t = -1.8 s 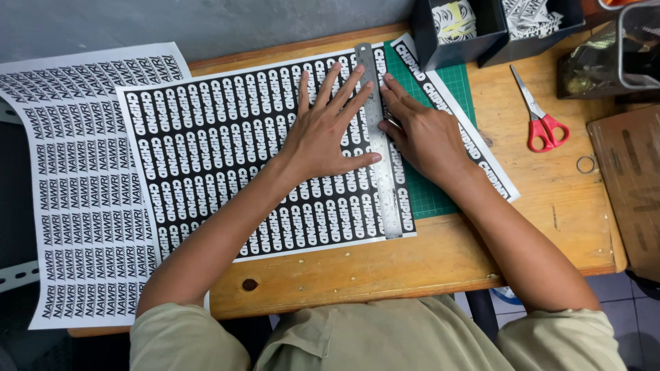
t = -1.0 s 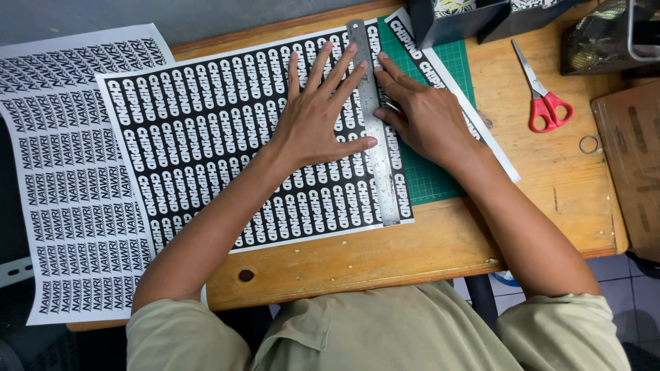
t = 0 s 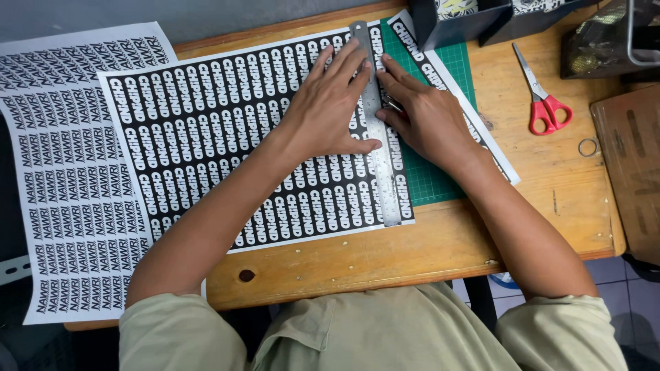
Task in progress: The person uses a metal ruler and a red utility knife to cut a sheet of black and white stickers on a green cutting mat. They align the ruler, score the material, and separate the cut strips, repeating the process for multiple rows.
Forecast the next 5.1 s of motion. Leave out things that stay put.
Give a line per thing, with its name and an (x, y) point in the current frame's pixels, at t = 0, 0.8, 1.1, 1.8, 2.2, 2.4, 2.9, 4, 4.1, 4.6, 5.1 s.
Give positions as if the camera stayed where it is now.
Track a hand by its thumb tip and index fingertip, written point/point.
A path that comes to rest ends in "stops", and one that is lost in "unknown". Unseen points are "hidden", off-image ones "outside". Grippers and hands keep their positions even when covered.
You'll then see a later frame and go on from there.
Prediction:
red utility knife: (395, 105) (418, 90) (401, 108) (397, 113) (396, 112) (401, 109) (405, 62) (377, 40) stops
left hand: (381, 147)/(370, 65) (379, 156)/(372, 67) (381, 156)/(371, 74) (384, 168)/(372, 74) (386, 177)/(372, 76) (387, 177)/(372, 75) (384, 158)/(369, 88) (383, 159)/(369, 77) (383, 159)/(369, 78) (383, 159)/(372, 65) (384, 159)/(371, 66)
right hand: (379, 113)/(379, 71) (390, 114)/(398, 100) (380, 139)/(387, 112) (389, 154)/(394, 108) (384, 155)/(393, 106) (385, 155)/(397, 115) (401, 80)/(398, 55) (385, 58)/(375, 20) (385, 56)/(374, 22) (389, 57)/(381, 40) (391, 63)/(389, 55)

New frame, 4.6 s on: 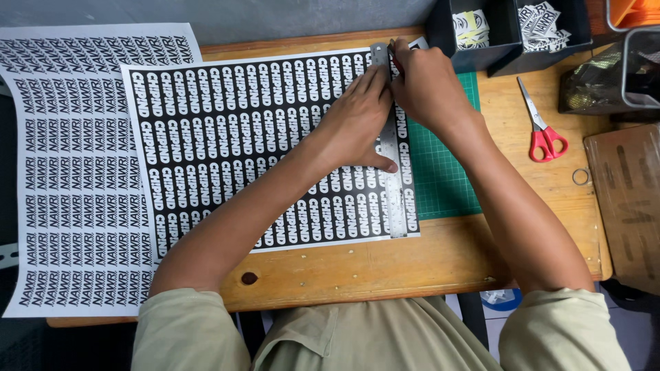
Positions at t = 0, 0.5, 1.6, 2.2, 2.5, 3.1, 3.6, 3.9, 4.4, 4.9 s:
red utility knife: (396, 60) (398, 64) (411, 68) (401, 47) (403, 44) (399, 46) (408, 35) (397, 56) (381, 48) (379, 38)
left hand: (393, 174)/(391, 85) (394, 174)/(390, 86) (410, 172)/(387, 85) (402, 167)/(388, 84) (403, 167)/(387, 90) (403, 167)/(385, 92) (406, 161)/(387, 92) (404, 142)/(382, 100) (402, 142)/(380, 102) (400, 143)/(377, 105)
right hand: (408, 79)/(401, 62) (410, 84)/(409, 77) (410, 95)/(419, 52) (400, 70)/(425, 2) (407, 71)/(436, 2) (405, 72)/outside (403, 59)/(405, 37) (388, 62)/(400, 56) (394, 61)/(395, 53) (401, 53)/(398, 47)

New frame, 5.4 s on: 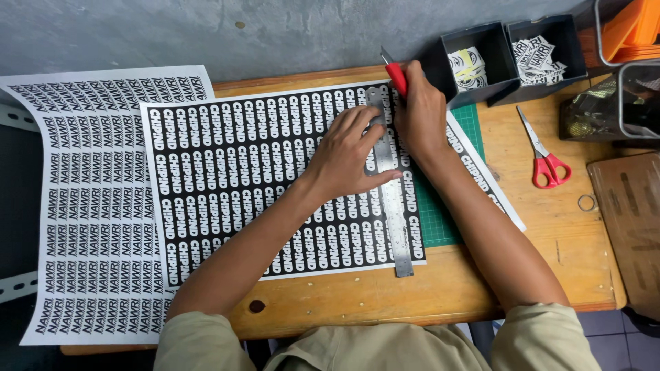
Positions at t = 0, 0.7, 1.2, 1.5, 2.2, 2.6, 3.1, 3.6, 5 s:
red utility knife: (396, 76) (384, 76) (377, 69) (376, 67) (378, 66) (396, 61) (384, 72) (378, 73) (395, 68)
right hand: (408, 100)/(401, 80) (393, 92)/(393, 76) (397, 90)/(387, 68) (396, 90)/(386, 68) (394, 90)/(381, 57) (402, 84)/(394, 47) (395, 90)/(389, 54) (396, 93)/(383, 46) (403, 93)/(398, 82)

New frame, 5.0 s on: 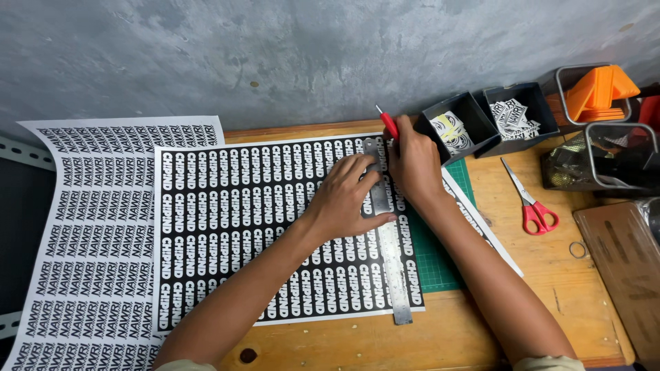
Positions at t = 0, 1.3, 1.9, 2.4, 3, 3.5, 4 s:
metal ruler: (386, 227) (387, 219) (387, 232) (391, 220) (391, 214) stops
red utility knife: (390, 125) (425, 157) (395, 148) (407, 144) (418, 145) (420, 143) (406, 141)
left hand: (394, 216)/(377, 180) (389, 220)/(383, 170) (392, 231)/(385, 183) (394, 220)/(386, 170) (392, 213)/(386, 163) stops
right hand: (398, 146)/(392, 137) (407, 169)/(412, 152) (393, 170)/(392, 149) (392, 162)/(395, 142) (401, 157)/(404, 144) (402, 155)/(406, 143) (393, 162)/(397, 140)

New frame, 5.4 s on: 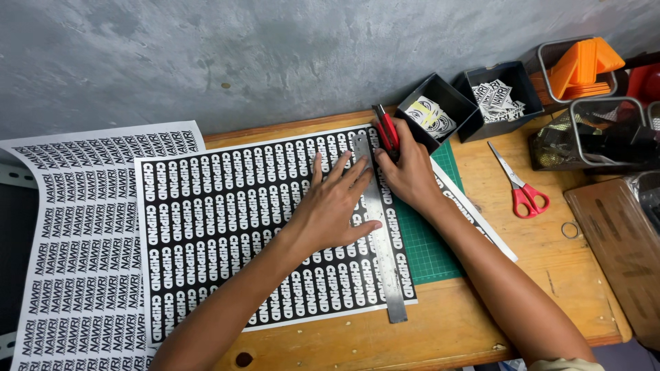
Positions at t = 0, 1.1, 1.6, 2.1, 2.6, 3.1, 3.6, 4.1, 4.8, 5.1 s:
metal ruler: (378, 224) (377, 209) stops
red utility knife: (387, 130) (388, 130) (395, 130) (404, 148) (392, 182) (391, 183) (392, 182) (388, 155) (374, 138) (371, 133)
left hand: (382, 222)/(371, 173) (379, 208)/(368, 156) (380, 209)/(369, 158) (381, 210)/(368, 158) (382, 210)/(369, 160) (383, 211)/(369, 161) (381, 211)/(367, 160) (381, 211)/(365, 156) (376, 216)/(365, 162) (376, 215)/(365, 161)
right hand: (376, 151)/(377, 119) (376, 153)/(376, 123) (382, 152)/(379, 131) (400, 176)/(399, 161) (387, 208)/(391, 184) (386, 208)/(390, 185) (385, 209)/(389, 183) (386, 173)/(391, 138) (371, 151)/(376, 119) (371, 143)/(371, 120)

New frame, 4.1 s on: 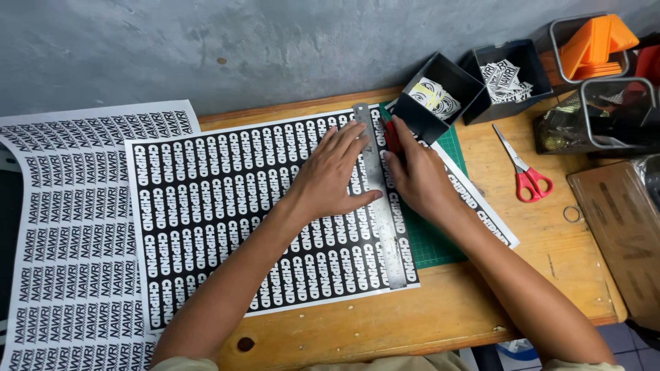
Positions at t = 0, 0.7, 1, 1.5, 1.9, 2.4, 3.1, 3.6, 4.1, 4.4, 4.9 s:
red utility knife: (392, 137) (377, 119) (374, 115) (375, 118) (379, 123) (378, 129) (376, 123) stops
left hand: (385, 195)/(368, 139) (380, 200)/(368, 145) (379, 199)/(368, 144) (378, 199)/(367, 143) (378, 199)/(367, 143) (379, 202)/(367, 144) (378, 200)/(365, 143) (382, 198)/(370, 140) (390, 210)/(371, 137) stops
right hand: (390, 156)/(396, 120) (374, 133)/(379, 100) (375, 125)/(374, 101) (375, 131)/(374, 104) (379, 136)/(379, 110) (379, 136)/(374, 110) (380, 137)/(376, 113) (383, 135)/(379, 129) (384, 135)/(381, 129) (377, 133)/(377, 126) (377, 135)/(377, 128)

